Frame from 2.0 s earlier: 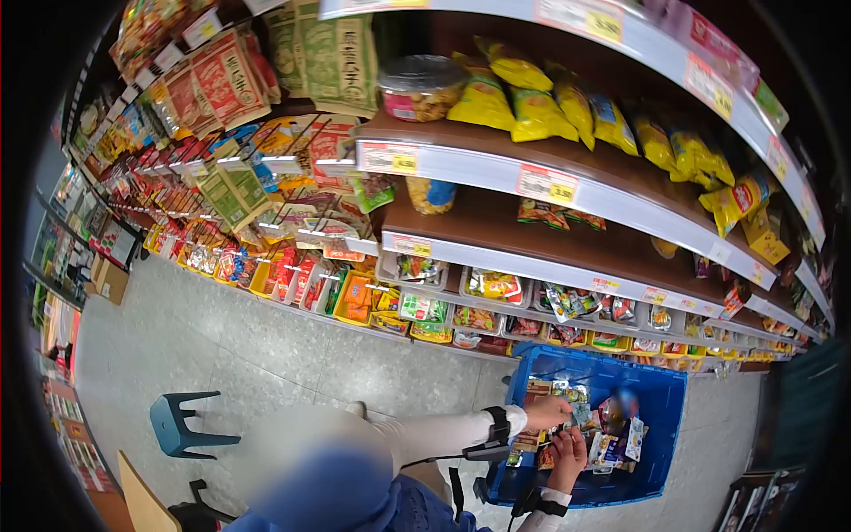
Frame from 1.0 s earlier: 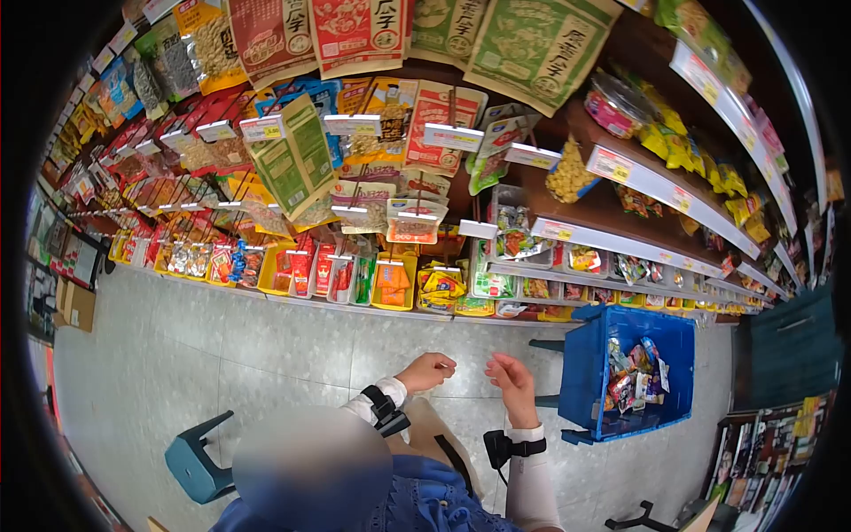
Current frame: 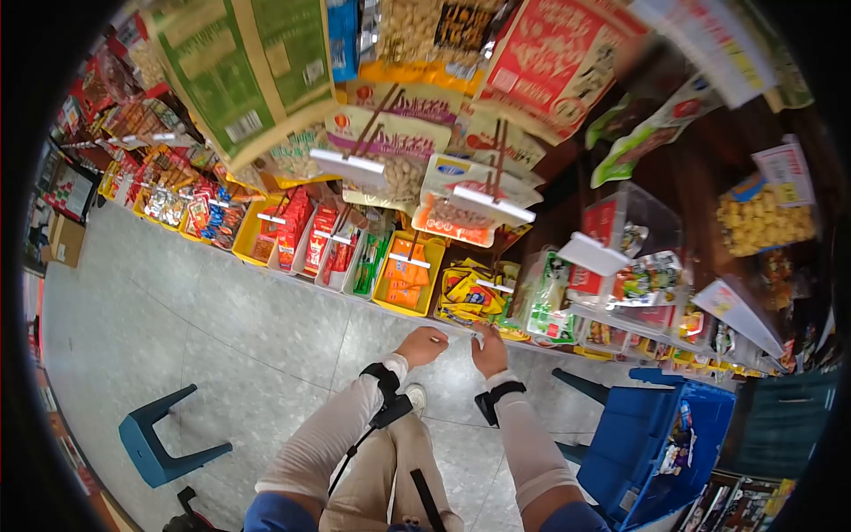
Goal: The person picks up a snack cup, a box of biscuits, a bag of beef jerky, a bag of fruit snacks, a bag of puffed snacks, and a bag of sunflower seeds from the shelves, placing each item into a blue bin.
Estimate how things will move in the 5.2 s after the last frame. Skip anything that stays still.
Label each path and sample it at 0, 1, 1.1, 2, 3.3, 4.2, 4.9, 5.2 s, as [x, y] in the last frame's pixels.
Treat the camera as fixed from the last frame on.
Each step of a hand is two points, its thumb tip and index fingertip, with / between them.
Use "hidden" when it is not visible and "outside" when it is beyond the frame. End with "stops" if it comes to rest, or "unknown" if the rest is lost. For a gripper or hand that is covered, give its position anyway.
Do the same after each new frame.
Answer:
yellow beef jerky bag: [472, 302] [472, 295] [471, 296] [514, 438] [716, 469] [656, 448] hidden hidden
left hand: [446, 344]/[445, 341] [445, 331]/[446, 330] [445, 330]/[446, 330] [492, 436]/[497, 418] [706, 479]/[703, 466] [691, 452]/[679, 444] [676, 507]/[672, 494] outside
right hand: [473, 340]/[476, 325] [461, 318]/[464, 310] [461, 317]/[464, 310] [560, 457]/[556, 439] [715, 480]/[720, 470] [625, 454]/[625, 445] [686, 486]/[685, 472] [611, 531]/[616, 511]

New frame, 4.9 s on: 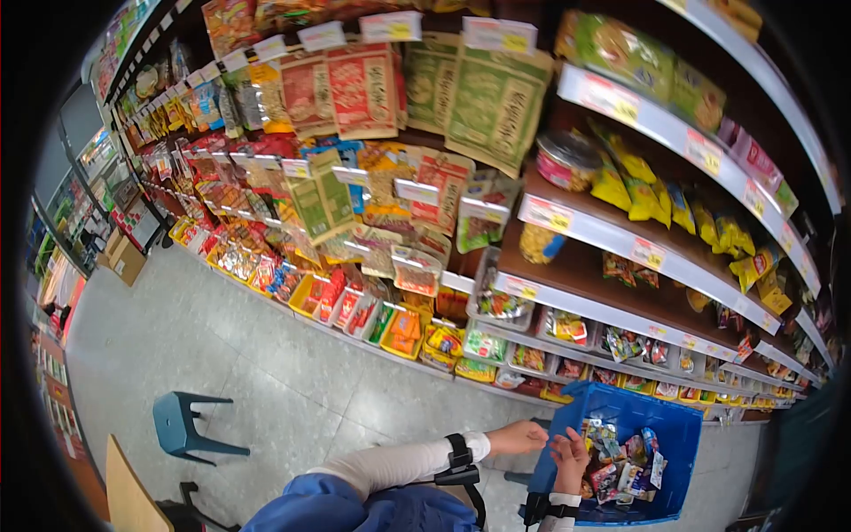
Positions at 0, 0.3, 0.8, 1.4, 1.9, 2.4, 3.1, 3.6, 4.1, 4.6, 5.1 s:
green puffed snack bag: hidden outside outside outside outside outside outside outside outside outside [290, 21]
left hand: [544, 445]/[547, 441] [416, 426]/[429, 418] [300, 360]/[316, 353] [256, 246]/[272, 241] [222, 129]/[238, 113] [234, 23]/[249, 11] outside outside outside outside [230, 54]/[251, 36]
right hand: [565, 439]/[567, 432] [456, 418]/[462, 407] [363, 346]/[370, 335] [295, 228]/[301, 221] [265, 127]/[269, 111] [236, 23]/outside outside [255, 0]/outside outside outside [239, 64]/[275, 26]

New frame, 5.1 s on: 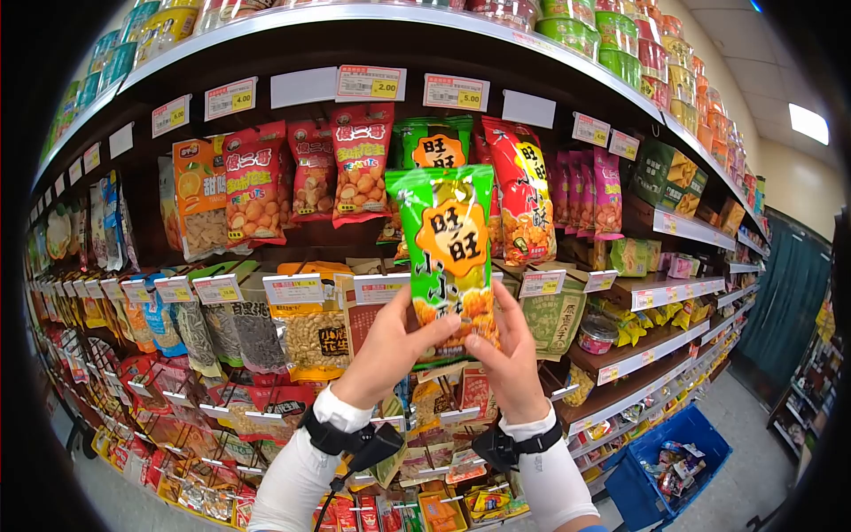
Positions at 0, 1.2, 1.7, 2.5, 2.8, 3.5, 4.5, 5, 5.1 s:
green puffed snack bag: [448, 261] [623, 495] [675, 464] [655, 473] [646, 479] hidden hidden hidden hidden
left hand: [455, 319]/[447, 286] [622, 524]/[609, 511] [673, 488]/[663, 484] [660, 479]/[650, 488] [660, 472]/[648, 478] [672, 455]/[672, 449] [550, 524]/[539, 513] [435, 512]/[429, 497] [420, 508]/[414, 493]
right hand: [471, 337]/[492, 282] [631, 516]/[629, 494] [680, 478]/[675, 470] [656, 482]/[653, 482] [644, 501]/[640, 497] [680, 454]/[675, 450] [543, 519]/[534, 515] [430, 502]/[423, 490] [415, 500]/[406, 486]

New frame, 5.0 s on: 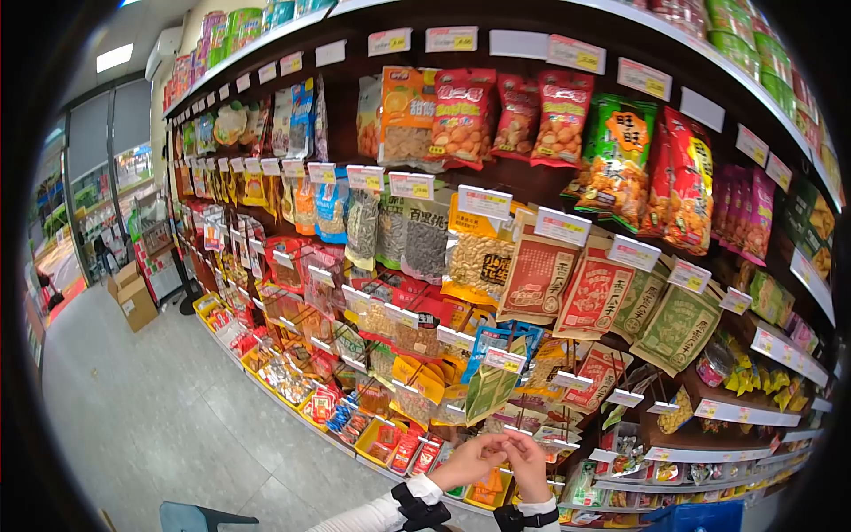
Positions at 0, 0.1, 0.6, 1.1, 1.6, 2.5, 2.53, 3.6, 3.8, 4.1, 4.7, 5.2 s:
clear and gold bag of black seeds: [425, 237] [425, 237] [425, 237] [425, 237] [424, 234] [412, 241] [412, 241] [394, 246] [398, 255] [399, 254] [419, 348] [521, 511]
left hand: [504, 456]/[507, 441] [494, 445]/[497, 430] [428, 346]/[438, 334] [382, 248]/[388, 240] [399, 229]/[401, 224] [390, 220]/[392, 225] [389, 220]/[392, 225] [367, 223]/[370, 227] [367, 233]/[373, 237] [367, 234]/[371, 236] [384, 324]/[392, 324] [493, 503]/[505, 498]
right hand: [506, 445]/[506, 432] [495, 436]/[495, 421] [449, 368]/[459, 350] [394, 279]/[421, 271] [409, 272]/[429, 269] [406, 265]/[437, 260] [406, 265]/[438, 260] [380, 278]/[413, 266] [386, 291]/[418, 279] [385, 292]/[418, 284] [404, 397]/[436, 388] outside

